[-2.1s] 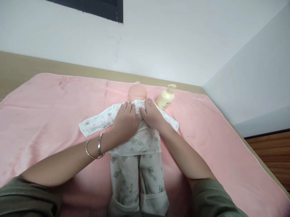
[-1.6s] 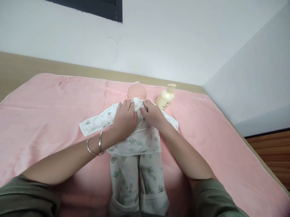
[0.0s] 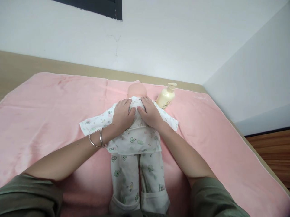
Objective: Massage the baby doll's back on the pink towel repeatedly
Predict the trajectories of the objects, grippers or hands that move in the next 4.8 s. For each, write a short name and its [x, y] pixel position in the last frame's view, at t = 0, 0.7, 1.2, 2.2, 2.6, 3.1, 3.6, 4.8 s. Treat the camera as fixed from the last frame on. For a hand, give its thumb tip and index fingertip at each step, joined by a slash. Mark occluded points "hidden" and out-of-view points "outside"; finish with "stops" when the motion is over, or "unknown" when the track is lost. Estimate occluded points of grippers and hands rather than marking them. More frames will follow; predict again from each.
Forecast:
left hand: [133, 106]/[133, 100] [133, 108]/[134, 101] [136, 112]/[134, 102] [133, 108]/[132, 103] [132, 108]/[133, 102] [132, 108]/[133, 101] [132, 110]/[132, 100] [131, 110]/[133, 100]
right hand: [139, 106]/[139, 97] [138, 107]/[143, 99] [142, 104]/[143, 98] [140, 108]/[140, 101] [138, 112]/[141, 101] [142, 107]/[144, 100] [138, 109]/[137, 99] [141, 107]/[139, 96]

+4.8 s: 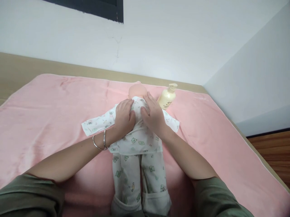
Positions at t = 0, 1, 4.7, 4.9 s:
left hand: [132, 111]/[135, 101] [150, 76]/[156, 79] [129, 134]/[152, 104] [111, 89]/[137, 84]
right hand: [142, 108]/[140, 97] [176, 90]/[176, 76] [108, 194]/[122, 135] [110, 198]/[106, 150]

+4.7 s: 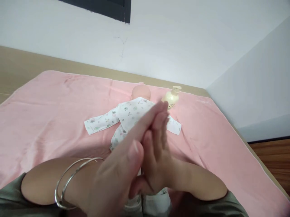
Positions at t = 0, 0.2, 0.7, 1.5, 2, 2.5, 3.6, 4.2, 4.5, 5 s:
baby doll in white patterned pajamas: [132, 125] [132, 125] [139, 140] stops
left hand: [142, 138]/[162, 108] [121, 90]/[145, 86] [133, 107]/[138, 103] [136, 109]/[138, 103] [136, 109]/[136, 102] [138, 112]/[139, 103] unknown
right hand: [112, 196]/[131, 137] [116, 201]/[115, 152] [143, 111]/[138, 103] [143, 113]/[144, 104] [144, 111]/[148, 102] [144, 107]/[150, 99] [146, 107]/[145, 107] [144, 109]/[145, 103] [144, 108]/[146, 104] [146, 105]/[146, 106]

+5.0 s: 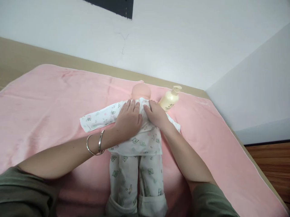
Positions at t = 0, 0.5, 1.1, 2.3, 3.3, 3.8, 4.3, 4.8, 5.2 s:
left hand: [140, 114]/[138, 103] [138, 111]/[136, 103] [137, 110]/[136, 104] [137, 108]/[138, 102] [136, 109]/[137, 107] [137, 113]/[138, 106] [137, 112]/[137, 101] [134, 107]/[136, 105] [135, 106]/[136, 103]
right hand: [145, 104]/[145, 105] [145, 106]/[144, 105] [145, 106]/[143, 107] [144, 109]/[145, 99] [143, 110]/[147, 102] [145, 105]/[145, 105] [145, 104]/[144, 104] [142, 110]/[144, 101] [142, 109]/[143, 103]

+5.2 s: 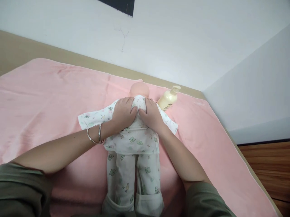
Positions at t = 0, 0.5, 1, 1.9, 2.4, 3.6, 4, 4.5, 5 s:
left hand: [134, 105]/[135, 101] [134, 108]/[136, 104] [136, 112]/[136, 101] [133, 102]/[135, 105] [133, 105]/[135, 99] [135, 108]/[136, 100] [134, 104]/[135, 96] [164, 69]/[171, 78] [137, 65]/[153, 76]
right hand: [140, 108]/[142, 102] [142, 106]/[144, 102] [145, 103]/[145, 102] [138, 112]/[140, 101] [145, 106]/[147, 101] [141, 109]/[137, 100] [143, 111]/[138, 103] [172, 97]/[175, 81] [167, 96]/[171, 86]

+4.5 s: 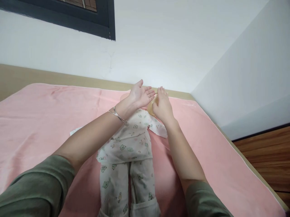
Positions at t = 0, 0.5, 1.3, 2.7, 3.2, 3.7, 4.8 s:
left hand: [144, 80]/[154, 86] [117, 80]/[134, 87] [118, 97]/[139, 100] unknown
right hand: [156, 102]/[157, 88] [152, 101]/[154, 93] [114, 126]/[120, 98] [83, 191]/[96, 131] [95, 201]/[71, 186] [92, 179]/[84, 157] [125, 123]/[123, 113]

